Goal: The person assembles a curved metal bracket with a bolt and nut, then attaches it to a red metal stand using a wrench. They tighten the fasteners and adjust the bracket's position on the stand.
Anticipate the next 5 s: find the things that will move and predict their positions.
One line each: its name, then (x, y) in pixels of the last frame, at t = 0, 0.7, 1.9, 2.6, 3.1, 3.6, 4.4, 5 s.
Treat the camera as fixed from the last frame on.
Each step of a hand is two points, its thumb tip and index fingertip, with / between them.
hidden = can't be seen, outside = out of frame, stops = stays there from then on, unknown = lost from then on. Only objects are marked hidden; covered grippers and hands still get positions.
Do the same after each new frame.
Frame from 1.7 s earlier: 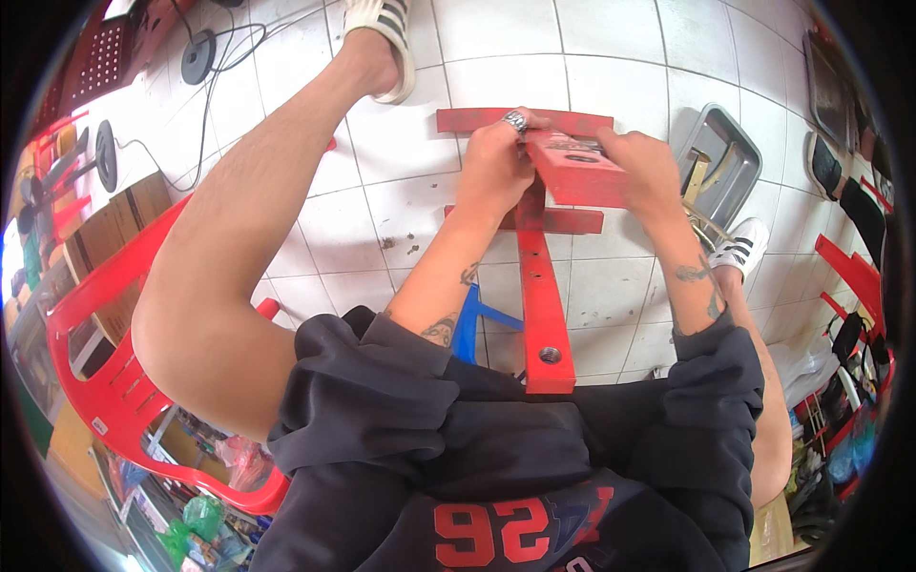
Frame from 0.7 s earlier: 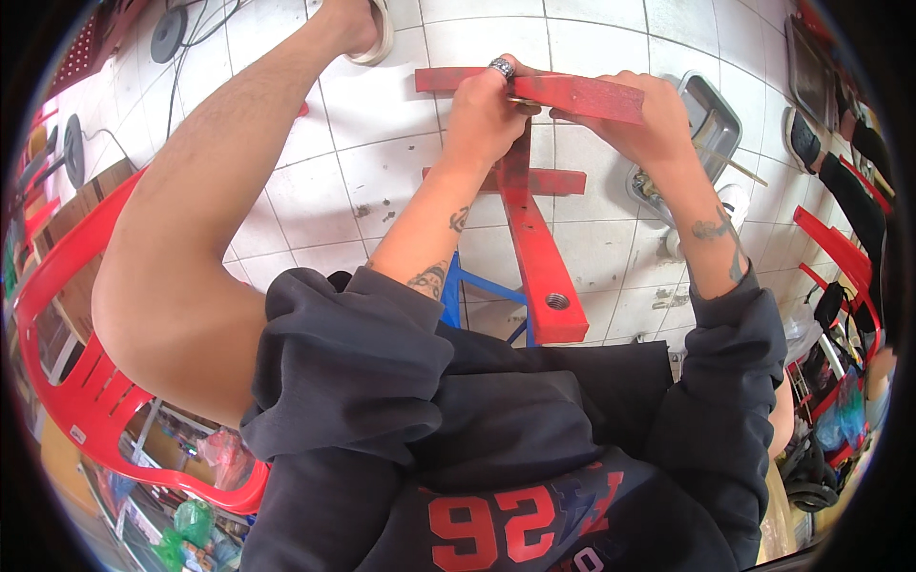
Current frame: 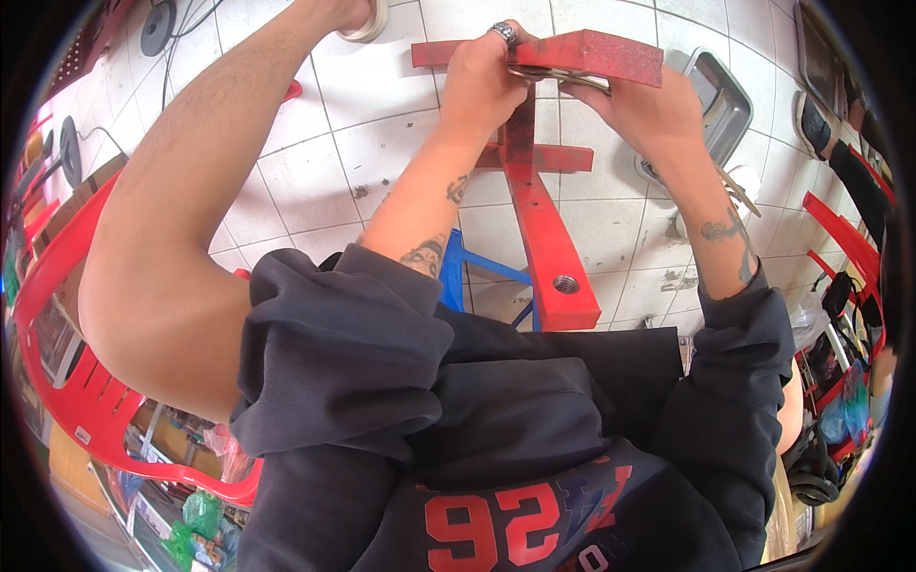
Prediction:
curved brass-coloured metal bracket with long rod: (580, 80) (581, 74) (560, 79) (548, 85) (559, 82) (569, 80) (543, 82) (536, 81)
left hand: (533, 69)/(533, 55) (528, 69)/(534, 46) (559, 82)/(536, 60) (556, 78)/(532, 61) (557, 78)/(538, 58) (543, 77)/(539, 56) (540, 76)/(528, 57) (530, 72)/(532, 53)
right hand: (567, 89)/(594, 75) (584, 87)/(612, 74) (579, 81)/(594, 66) (561, 93)/(594, 70) (596, 101)/(612, 95) (572, 91)/(582, 80) (560, 78)/(568, 63) (536, 69)/(546, 54)

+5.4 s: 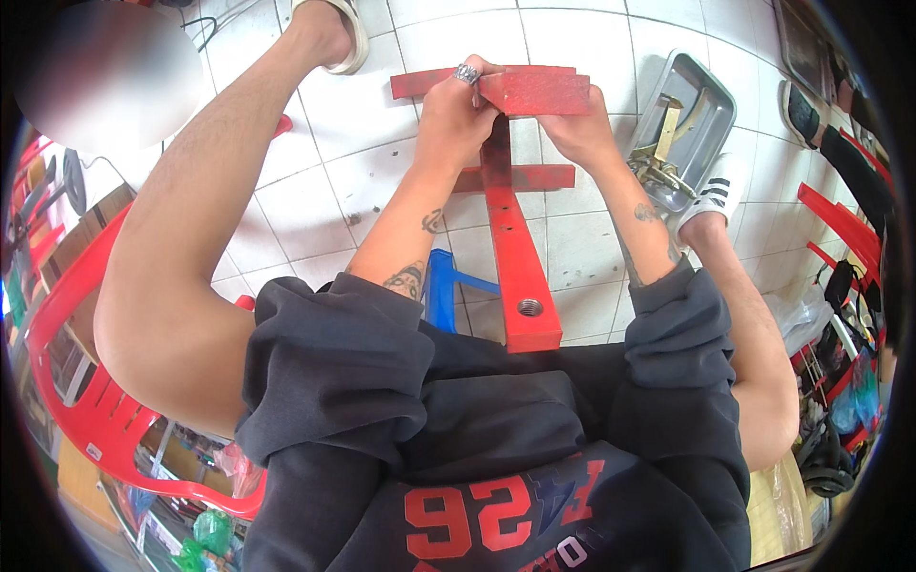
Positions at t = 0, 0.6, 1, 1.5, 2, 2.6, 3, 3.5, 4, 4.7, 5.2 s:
curved brass-coloured metal bracket with long rod: (533, 102) (569, 99) (592, 98) (586, 100) (581, 103) (578, 97) (581, 95) (589, 99) (595, 109) (600, 112) (603, 114)
silver combination wrench: hidden (563, 81) (604, 143) (581, 109) (646, 129) (635, 123) (635, 117) (642, 121) (659, 140) (665, 154) (672, 156)
left hand: (504, 98)/(501, 79) (508, 95)/(507, 76) (500, 92)/(496, 79) (516, 96)/(499, 84) (527, 100)/(497, 85) (510, 95)/(502, 80) (529, 106)/(499, 85) (538, 100)/(506, 80) (527, 116)/(498, 84) (518, 103)/(497, 80) (532, 106)/(503, 93)
right hand: (529, 101)/(521, 85) (548, 100)/(538, 85) (606, 98)/(581, 110) (569, 84)/(561, 94) (646, 99)/(641, 107) (645, 95)/(637, 98) (645, 92)/(637, 94) (654, 96)/(647, 99) (677, 115)/(667, 117) (695, 132)/(675, 131) (701, 135)/(683, 132)

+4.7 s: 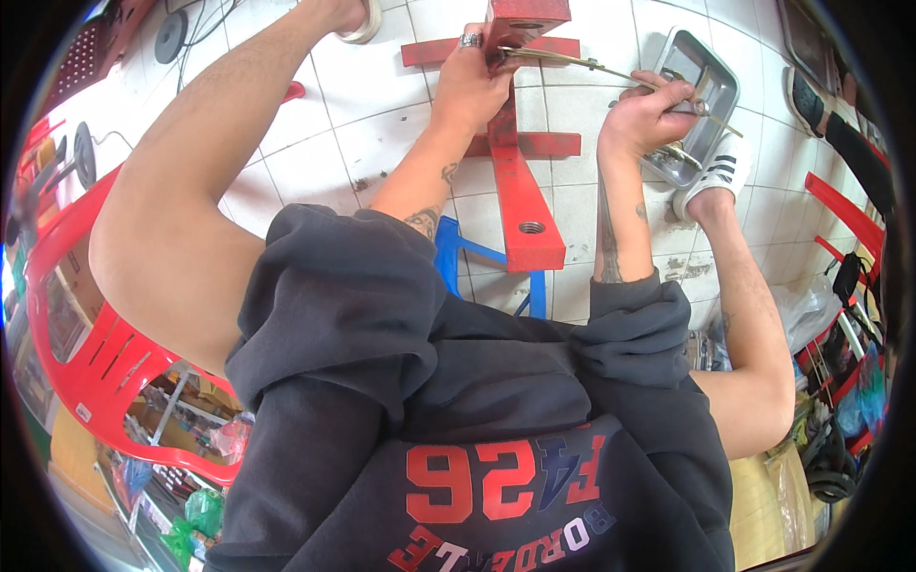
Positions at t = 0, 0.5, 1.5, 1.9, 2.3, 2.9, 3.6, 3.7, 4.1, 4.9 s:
silver combination wrench: (664, 106) (672, 112) (661, 97) (666, 85) (666, 83) (668, 88) (672, 69) (669, 65) (683, 74) (697, 110)
left hand: (520, 63)/(499, 42) (533, 64)/(506, 55) (513, 62)/(502, 43) (516, 59)/(503, 40) (521, 83)/(502, 41) (516, 71)/(501, 38) (503, 66)/(497, 47) (497, 63)/(491, 49) (497, 63)/(490, 51) (499, 28)/(512, 24)
right hand: (691, 82)/(672, 85) (698, 89)/(681, 90) (685, 74)/(668, 74) (676, 53)/(670, 61) (670, 66)/(675, 71) (665, 74)/(676, 77) (670, 49)/(680, 61) (664, 40)/(669, 54) (685, 41)/(683, 49) (706, 63)/(659, 79)

